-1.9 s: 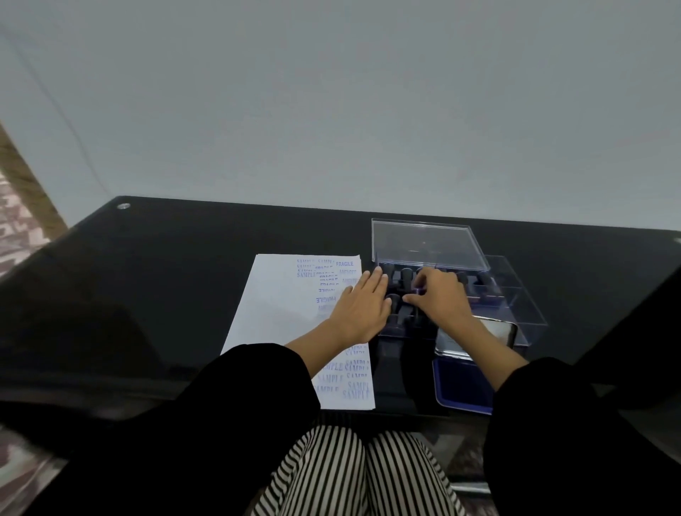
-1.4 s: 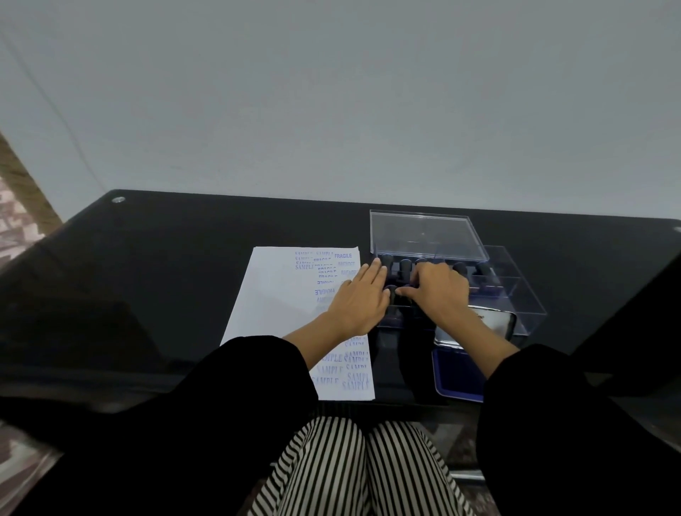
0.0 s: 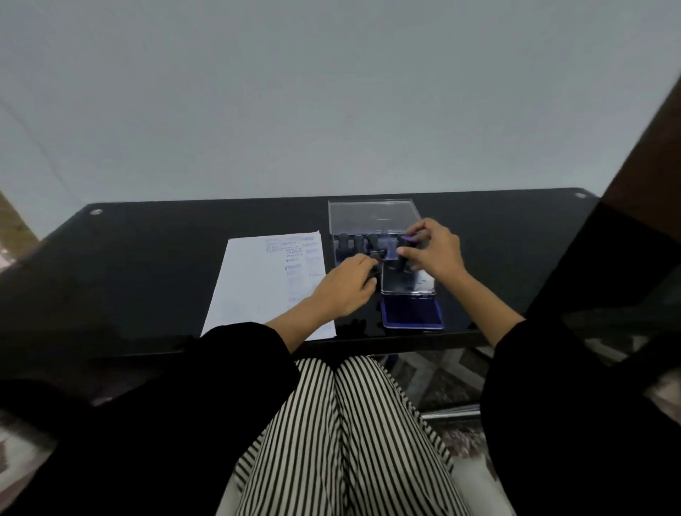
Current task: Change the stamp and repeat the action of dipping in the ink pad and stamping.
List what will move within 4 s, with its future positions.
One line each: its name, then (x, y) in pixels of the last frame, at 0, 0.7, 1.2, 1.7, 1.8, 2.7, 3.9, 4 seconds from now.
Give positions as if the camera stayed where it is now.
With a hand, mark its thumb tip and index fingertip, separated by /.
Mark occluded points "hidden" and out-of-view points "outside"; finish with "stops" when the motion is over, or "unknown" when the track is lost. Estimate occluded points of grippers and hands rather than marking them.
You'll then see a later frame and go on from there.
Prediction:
black rubber stamp with purple top: (409, 251) (409, 297) (401, 302) (400, 303) (400, 303) (401, 303) hidden hidden
left hand: (374, 276)/(376, 260) (397, 320)/(375, 288) stops
right hand: (397, 249)/(407, 236) (401, 299)/(407, 280) (402, 303)/(396, 293) (400, 301)/(396, 294) (399, 302)/(397, 295) (400, 302)/(397, 295) (392, 290)/(400, 295) (392, 288)/(400, 294)

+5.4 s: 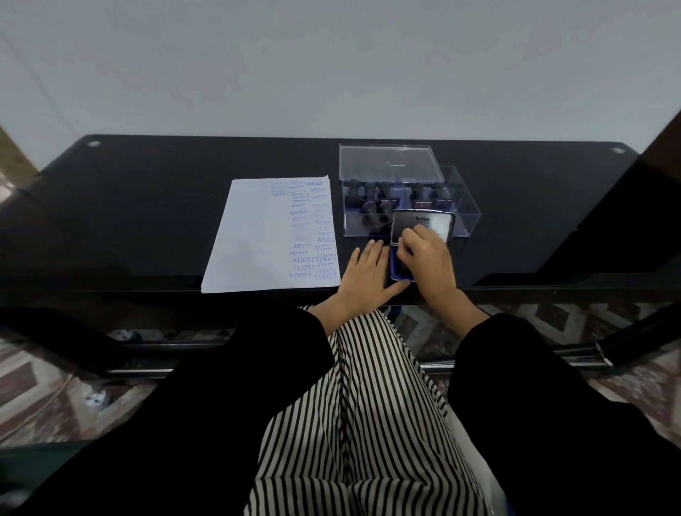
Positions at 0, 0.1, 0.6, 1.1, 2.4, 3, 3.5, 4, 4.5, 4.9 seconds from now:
black rubber stamp with purple top: hidden hidden (337, 174) (280, 180) (273, 192) (273, 190) (290, 187) (342, 164) (414, 216) (432, 242)
left hand: (406, 277)/(386, 241) (407, 278)/(387, 241) (270, 181)/(277, 169) (255, 194)/(252, 180) (255, 200)/(249, 185) (256, 200)/(249, 184) (255, 201)/(250, 184) (305, 192)/(311, 176) (385, 234)/(379, 220) (417, 284)/(392, 238)
right hand: (406, 243)/(410, 251) (405, 236)/(409, 246) (331, 152)/(337, 166) (270, 161)/(280, 171) (271, 178)/(270, 184) (270, 175)/(271, 182) (288, 168)/(291, 178) (334, 148)/(337, 147) (408, 207)/(411, 204) (424, 234)/(429, 233)

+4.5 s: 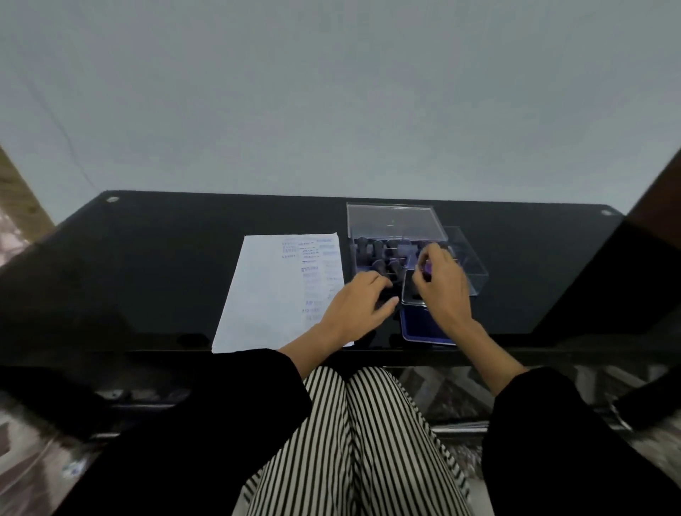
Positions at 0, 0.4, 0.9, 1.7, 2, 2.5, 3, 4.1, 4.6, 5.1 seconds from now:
black rubber stamp with purple top: (425, 277) (443, 302) (443, 312) (439, 309) (439, 312) (441, 317) (439, 310) (440, 322) (440, 323) (438, 311)
left hand: (397, 295)/(391, 280) (430, 346)/(402, 297) (427, 341)/(403, 302) (424, 337)/(397, 301) stops
right hand: (418, 268)/(421, 266) (435, 294)/(439, 293) (436, 302)/(442, 305) (437, 289)/(439, 307) (438, 292)/(440, 308) (438, 297)/(440, 312) (436, 291)/(438, 308) (439, 300)/(442, 316) (440, 305)/(441, 321) (436, 291)/(438, 310)

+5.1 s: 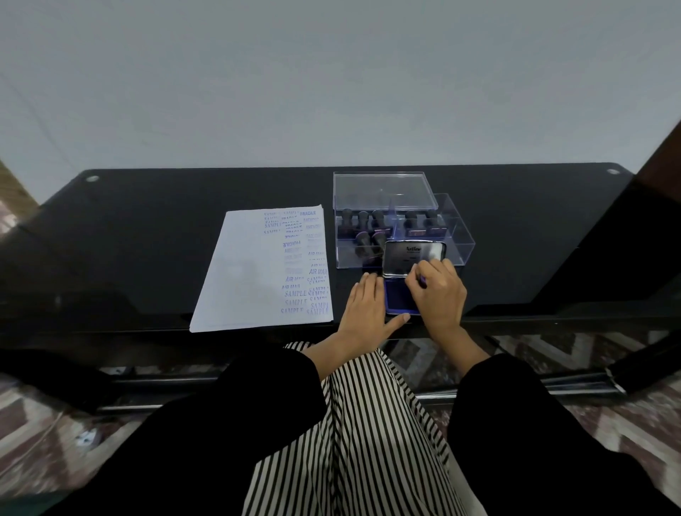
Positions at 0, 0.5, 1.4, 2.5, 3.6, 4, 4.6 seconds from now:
black rubber stamp with purple top: (420, 284) (403, 242) (266, 219) (262, 227) (266, 227) (264, 226) (285, 215)
left hand: (407, 310)/(381, 274) (336, 248)/(342, 241) (251, 226)/(249, 210) (253, 234)/(249, 217) stops
right hand: (418, 264)/(420, 283) (388, 221)/(393, 240) (255, 196)/(265, 215) (260, 211)/(262, 225) (260, 204)/(263, 219) (260, 208)/(263, 221) (290, 188)/(287, 209)

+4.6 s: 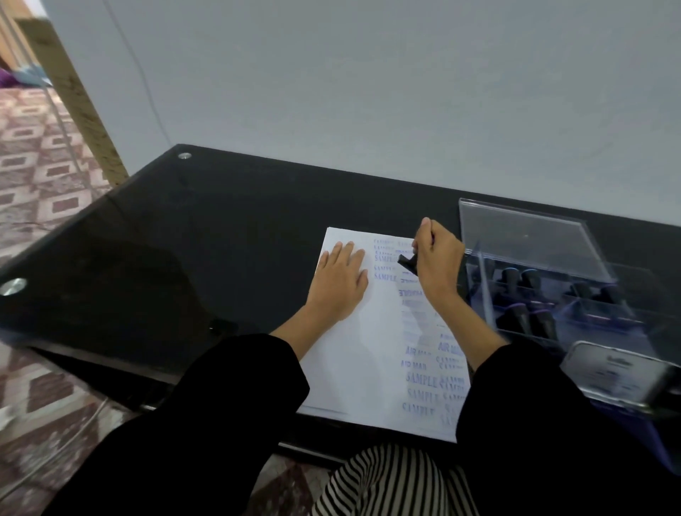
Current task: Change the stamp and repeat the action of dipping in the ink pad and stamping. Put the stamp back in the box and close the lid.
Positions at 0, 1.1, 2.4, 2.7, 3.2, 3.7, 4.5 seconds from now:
black rubber stamp with purple top: (413, 256) (512, 301) hidden hidden (478, 303) stops
Artline ink pad tin: (614, 398) (614, 398) (614, 398) (605, 401) (614, 415) (614, 435) (590, 417)
left hand: (362, 267)/(359, 245) (522, 348)/(497, 279) (594, 350)/(587, 322) (609, 367)/(618, 333) (610, 375)/(625, 368) (598, 463)/(615, 428) (585, 453)/(583, 384)
right hand: (426, 221)/(414, 246) (521, 273)/(518, 285) (634, 329)/(632, 328) (670, 388)/(663, 365) outside (663, 493)/(652, 457) (629, 476)/(608, 391)

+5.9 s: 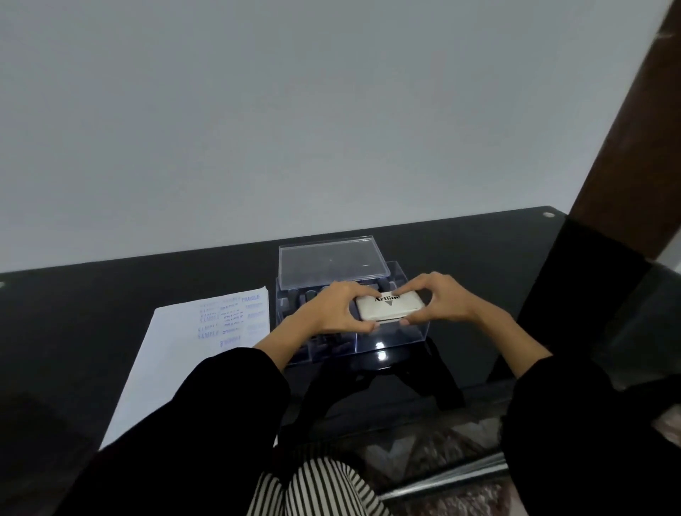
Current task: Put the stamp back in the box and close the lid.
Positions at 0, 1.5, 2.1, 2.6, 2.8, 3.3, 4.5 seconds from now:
Artline ink pad tin: (389, 306) (381, 317) (382, 322) (387, 327) (387, 326) (382, 323) (382, 323)
clear plastic box lid: (332, 262) (332, 262) (332, 262) (332, 262) (332, 262) (332, 262) (332, 234)
left hand: (377, 323)/(381, 292) (372, 318)/(379, 312) (364, 320)/(380, 312) (371, 331)/(372, 326) (373, 329)/(373, 326) (320, 248)/(323, 242) (291, 230)/(284, 221)
right hand: (402, 322)/(391, 293) (396, 319)/(382, 307) (398, 321)/(389, 315) (388, 317)/(387, 319) (387, 316)/(389, 322) (369, 253)/(365, 252) (365, 232)/(372, 218)

